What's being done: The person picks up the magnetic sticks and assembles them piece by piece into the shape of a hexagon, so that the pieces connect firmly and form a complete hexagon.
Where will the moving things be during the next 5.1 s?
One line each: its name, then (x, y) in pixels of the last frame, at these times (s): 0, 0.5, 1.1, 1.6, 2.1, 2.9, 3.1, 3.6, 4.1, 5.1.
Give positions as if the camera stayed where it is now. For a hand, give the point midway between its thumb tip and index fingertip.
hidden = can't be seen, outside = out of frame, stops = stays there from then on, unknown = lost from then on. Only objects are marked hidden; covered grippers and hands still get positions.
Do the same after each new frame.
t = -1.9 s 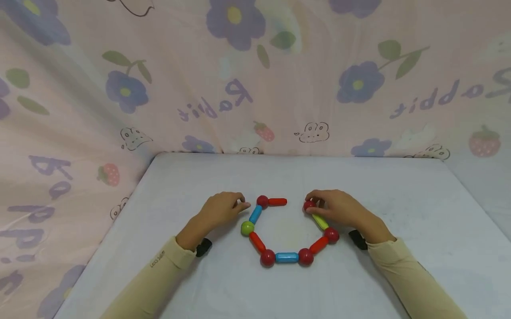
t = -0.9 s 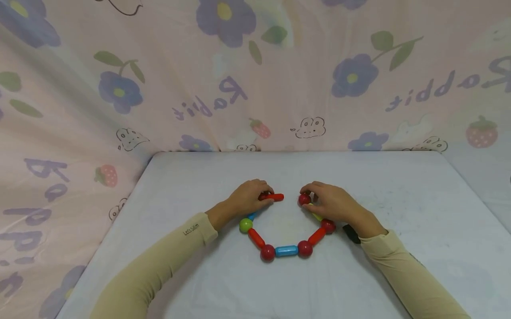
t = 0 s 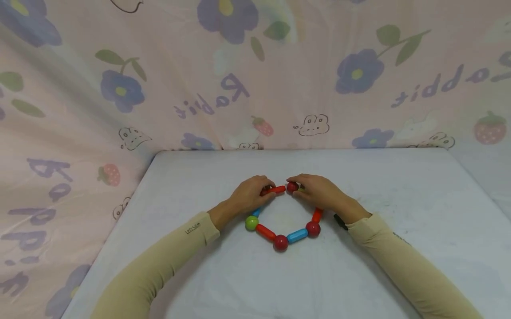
left hand: (277, 193) (278, 194) (277, 194) (277, 194) (277, 195) (260, 217) (258, 225) (251, 216) (246, 213) (243, 214)
right hand: (293, 189) (292, 190) (293, 189) (293, 190) (293, 190) (319, 203) (320, 204) (320, 204) (320, 206) (322, 213)

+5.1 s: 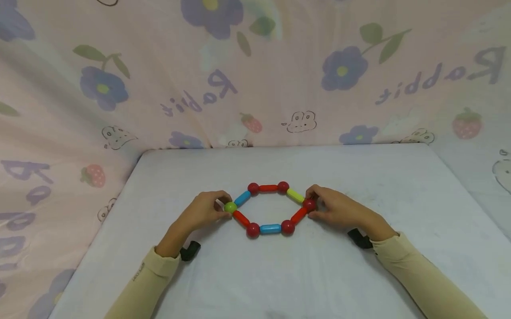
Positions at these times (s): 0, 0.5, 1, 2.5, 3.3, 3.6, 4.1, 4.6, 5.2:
colorful magnetic stick-and-ball hexagon: (270, 207) (270, 207) (277, 203) (281, 199) (282, 199) (281, 198) stops
left hand: (233, 212) (234, 209) (243, 205) (249, 201) (250, 201) (250, 200) (248, 200) (244, 199) (245, 197)
right hand: (311, 209) (311, 208) (315, 205) (313, 197) (315, 198) (315, 199) (322, 199) stops

